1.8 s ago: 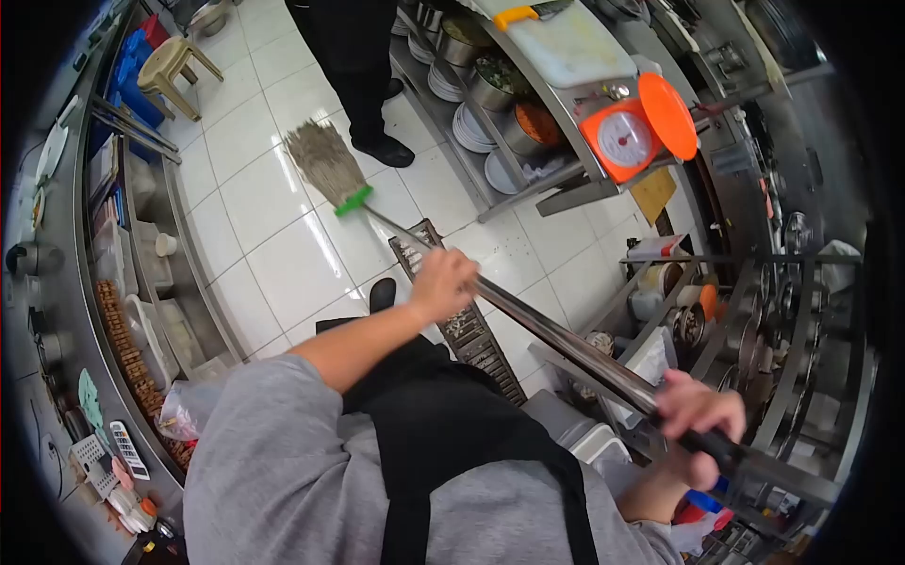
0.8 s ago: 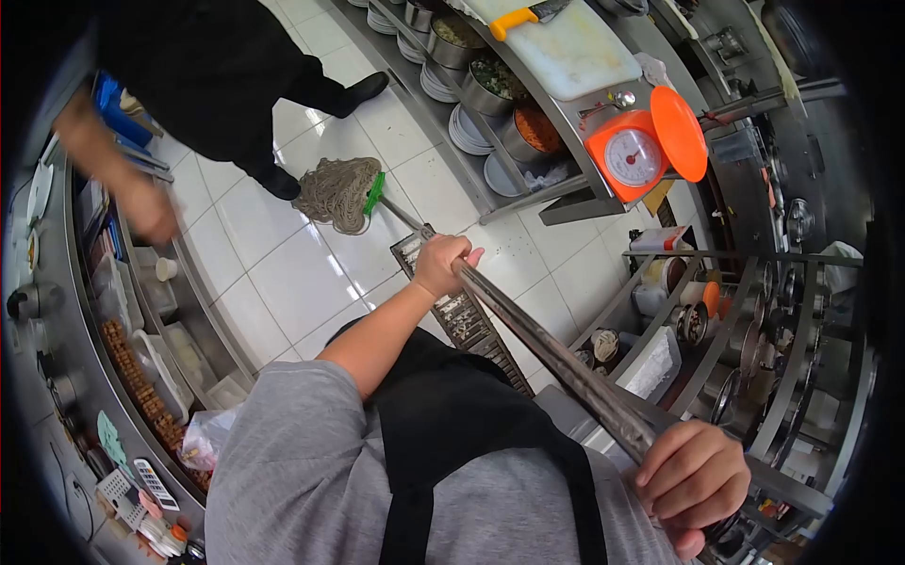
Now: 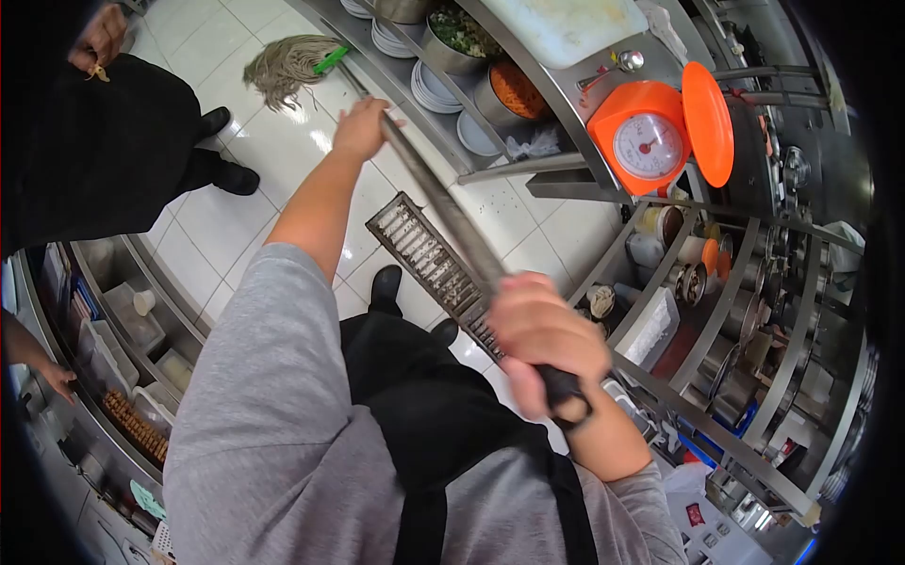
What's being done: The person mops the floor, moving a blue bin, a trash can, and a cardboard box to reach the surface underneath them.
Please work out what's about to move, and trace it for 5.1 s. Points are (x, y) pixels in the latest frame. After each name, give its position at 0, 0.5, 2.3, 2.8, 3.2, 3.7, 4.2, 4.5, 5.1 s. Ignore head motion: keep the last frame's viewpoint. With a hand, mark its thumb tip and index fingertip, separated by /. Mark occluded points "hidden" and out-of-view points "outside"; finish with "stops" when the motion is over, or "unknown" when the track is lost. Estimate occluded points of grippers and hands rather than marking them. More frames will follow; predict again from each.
string mop with metal handle and green clamp: (402, 147) (520, 331) (521, 391) (520, 374) (519, 361) (518, 345) (469, 202) (538, 327) (509, 307)
left hand: (397, 123)/(385, 105) (505, 304)/(510, 289) (524, 314)/(524, 300) unknown

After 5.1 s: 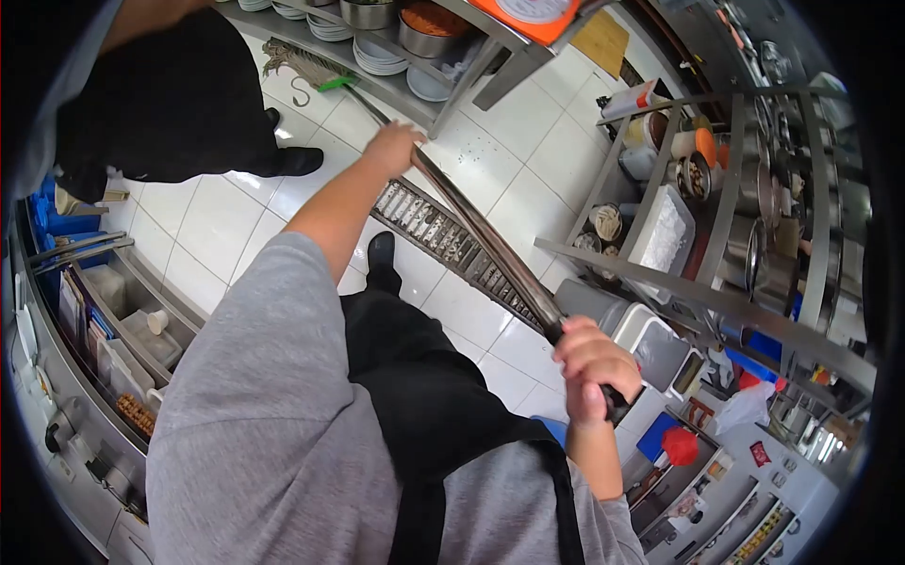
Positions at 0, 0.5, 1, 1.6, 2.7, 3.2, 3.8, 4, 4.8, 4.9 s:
string mop with metal handle and green clamp: (427, 167) (540, 445) (577, 506) (460, 469) (204, 380) (226, 361) (515, 496) (524, 504) (405, 510) (341, 476)
left hand: (409, 154)/(419, 136) (529, 388)/(534, 377) (563, 500)/(564, 498) (443, 405)/(445, 406) (258, 312)/(257, 300) (238, 301)/(231, 290) (507, 457)/(513, 449) (511, 447)/(513, 439) (405, 437)/(402, 431) (361, 407)/(358, 399)
right hand: (592, 384)/(581, 381) outside unknown

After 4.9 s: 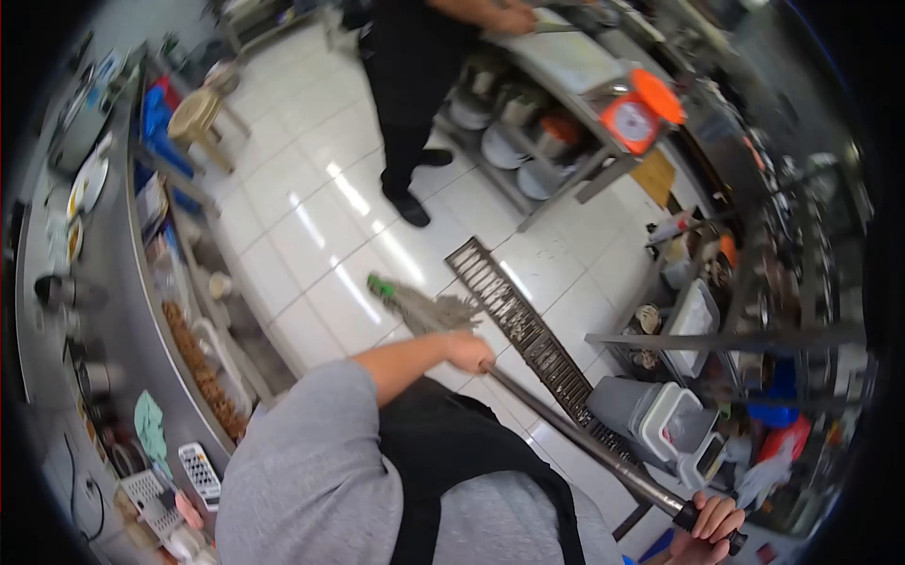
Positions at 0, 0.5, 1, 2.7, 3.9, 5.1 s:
string mop with metal handle and green clamp: (501, 376) (349, 212) (391, 283) (708, 481) (682, 363) hidden
left hand: (482, 370)/(478, 365) (349, 214)/(349, 207) (383, 278)/(384, 270) (681, 469)/(685, 466) (649, 360)/(657, 355) unknown
right hand: (722, 545)/(712, 539) (420, 293)/(419, 286) (521, 390)/(520, 381) unknown

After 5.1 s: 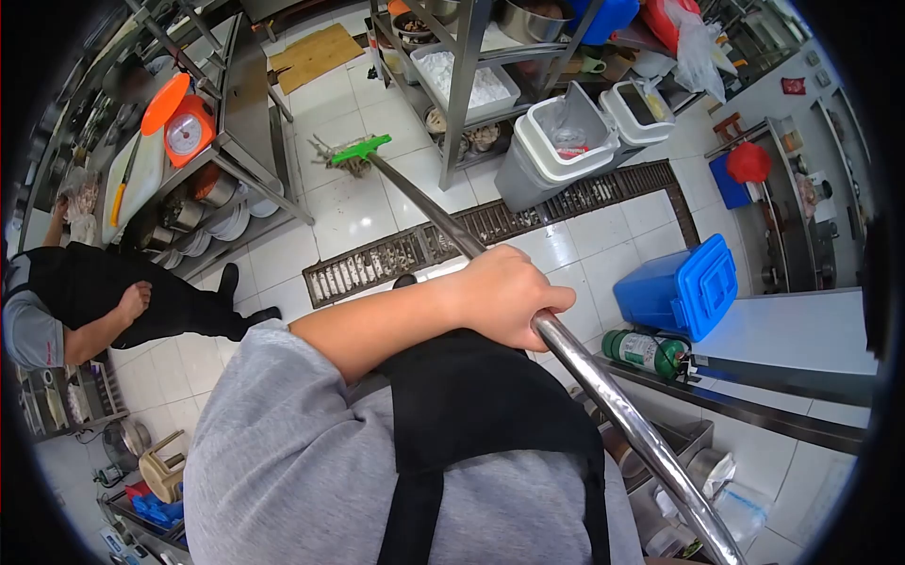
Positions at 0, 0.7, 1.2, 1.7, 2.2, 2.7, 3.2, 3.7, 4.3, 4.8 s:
string mop with metal handle and green clamp: hidden (407, 104) (364, 89) (393, 141) (386, 98) (440, 153) (385, 86) (329, 87) (404, 102) (341, 91)

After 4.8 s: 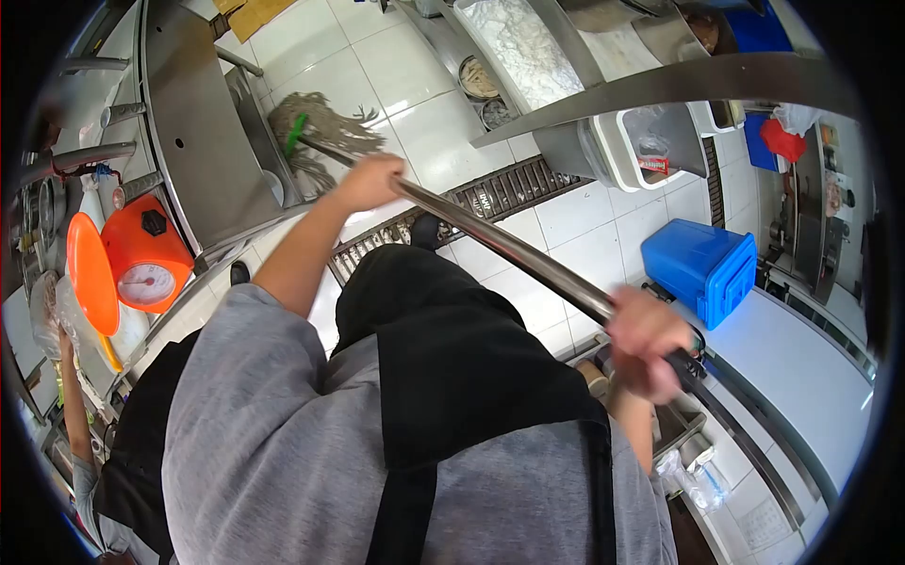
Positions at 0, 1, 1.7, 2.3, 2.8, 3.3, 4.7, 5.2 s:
string mop with metal handle and green clamp: (413, 192) (523, 285) (503, 355) (671, 400) (629, 472) (613, 499) (727, 360) (683, 464)
left hand: (402, 192)/(395, 180) (529, 276)/(517, 254) (449, 290)/(442, 286) (641, 340)/(635, 333) (641, 475)/(646, 471) (580, 483)/(583, 479) (703, 334)/(709, 336) (655, 457)/(662, 455)

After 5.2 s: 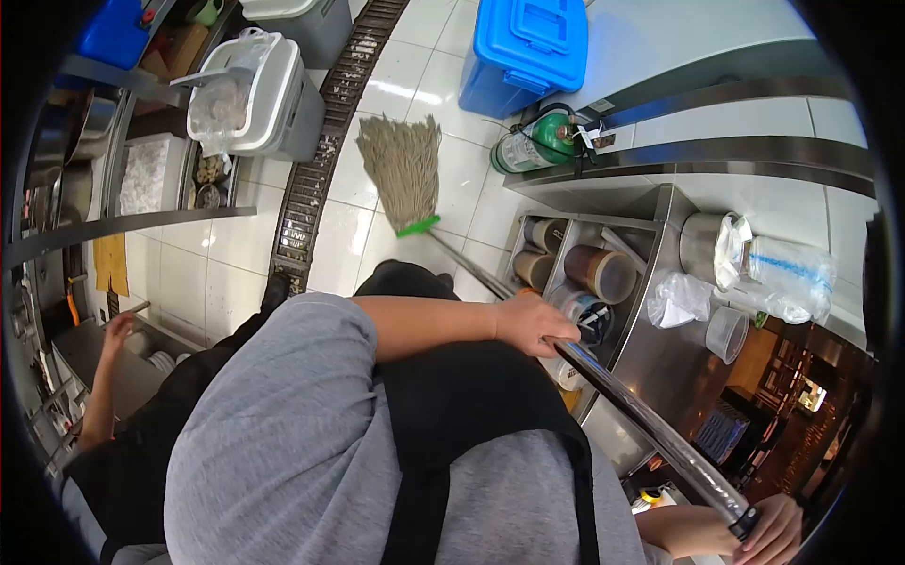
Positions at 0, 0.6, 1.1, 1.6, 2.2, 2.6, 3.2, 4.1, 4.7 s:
string mop with metal handle and green clamp: (568, 350) (454, 188) (371, 1) (399, 52) (373, 300) (337, 415) (247, 523) (221, 380) (396, 139)
left hand: (552, 351)/(566, 338) (472, 208)/(486, 193) (403, 33)/outside (436, 109)/(435, 96) (369, 274)/(379, 267) (361, 322)/(371, 326) (236, 479)/(249, 487) (244, 345)/(259, 340) (398, 118)/(402, 117)

